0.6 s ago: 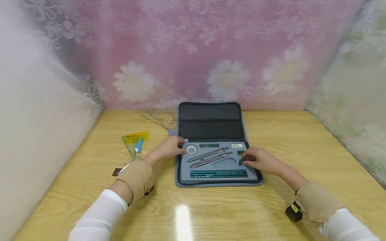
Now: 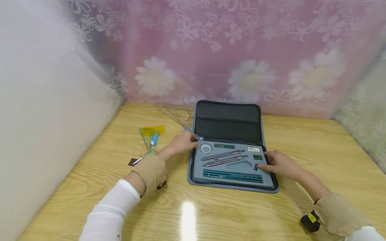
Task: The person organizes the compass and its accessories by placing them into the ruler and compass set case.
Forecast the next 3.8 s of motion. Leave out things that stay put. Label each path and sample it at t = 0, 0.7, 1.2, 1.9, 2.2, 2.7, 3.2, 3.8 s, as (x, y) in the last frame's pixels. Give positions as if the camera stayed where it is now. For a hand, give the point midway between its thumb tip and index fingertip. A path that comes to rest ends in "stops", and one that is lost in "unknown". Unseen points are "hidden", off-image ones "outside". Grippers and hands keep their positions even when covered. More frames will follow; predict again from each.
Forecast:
blue utility knife: (155, 139) (159, 134) (170, 133) (201, 133) (209, 133) (230, 141) (241, 148) (252, 153)
left hand: (199, 142) (162, 139) (172, 137) (200, 138) (209, 138) (231, 145) (243, 155) (255, 159)

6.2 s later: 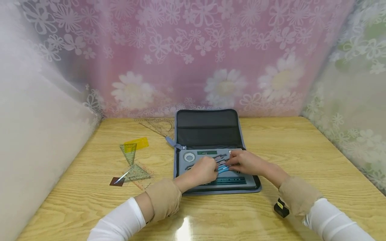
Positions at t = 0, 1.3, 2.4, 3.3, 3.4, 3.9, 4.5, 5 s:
wide green transparent set square: (136, 173) (136, 173) (139, 172) (145, 155) (148, 152) (196, 137) (206, 133) (222, 127)
left hand: (217, 172) (200, 168) (140, 173) (145, 162) (150, 158) (191, 141) (191, 123) (182, 121)
right hand: (231, 168) (233, 166) (232, 167) (232, 167) (232, 166) (213, 139) (218, 134) (234, 129)

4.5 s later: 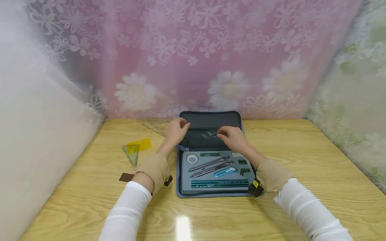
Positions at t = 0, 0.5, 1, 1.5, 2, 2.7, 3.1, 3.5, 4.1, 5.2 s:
wide green transparent set square: (207, 135) (225, 129) (231, 119) (222, 118) (220, 125) (223, 128) hidden hidden hidden hidden
left hand: (193, 124) (184, 123) (184, 121) (183, 113) (183, 113) (183, 114) (183, 115) (183, 114) (183, 120) (137, 155)
right hand: (220, 136) (236, 131) (242, 119) (233, 116) (230, 124) (230, 128) (230, 127) (240, 109) (251, 114) (253, 116)

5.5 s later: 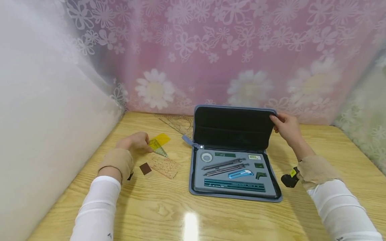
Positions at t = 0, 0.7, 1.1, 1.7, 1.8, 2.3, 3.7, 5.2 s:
yellow transparent template: (159, 141) (162, 139) (161, 139) (158, 132) (157, 124) (194, 97) hidden hidden
left hand: (155, 148) (163, 146) (160, 147) (153, 133) (153, 128) (185, 101) (208, 132) (160, 144)

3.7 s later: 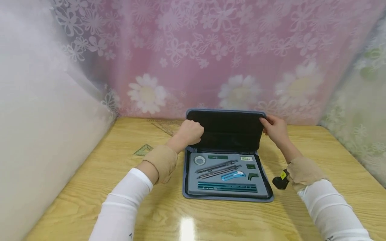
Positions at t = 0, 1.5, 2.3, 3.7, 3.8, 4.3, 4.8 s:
narrow green transparent set square: (145, 151) (150, 151) (148, 148) (152, 144) (148, 140) (172, 114) (226, 121)
left hand: (200, 135) (152, 149) (147, 148) (149, 142) (149, 141) (167, 118) (221, 121)

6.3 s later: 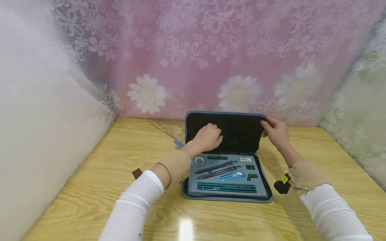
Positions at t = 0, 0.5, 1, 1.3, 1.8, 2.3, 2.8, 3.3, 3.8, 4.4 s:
clear orange stencil template: (158, 172) (158, 172) (160, 172) (160, 172) (158, 174) (158, 174) (157, 176) (155, 174) (173, 134) (234, 125)
small brown square pad: (138, 173) (138, 173) (138, 173) (138, 173) (138, 173) (137, 178) (135, 178) (129, 183) (129, 183) hidden
left hand: (223, 136) (180, 134) (165, 170) (164, 170) (164, 168) (163, 174) (162, 174) (162, 174) (179, 140) (231, 125)

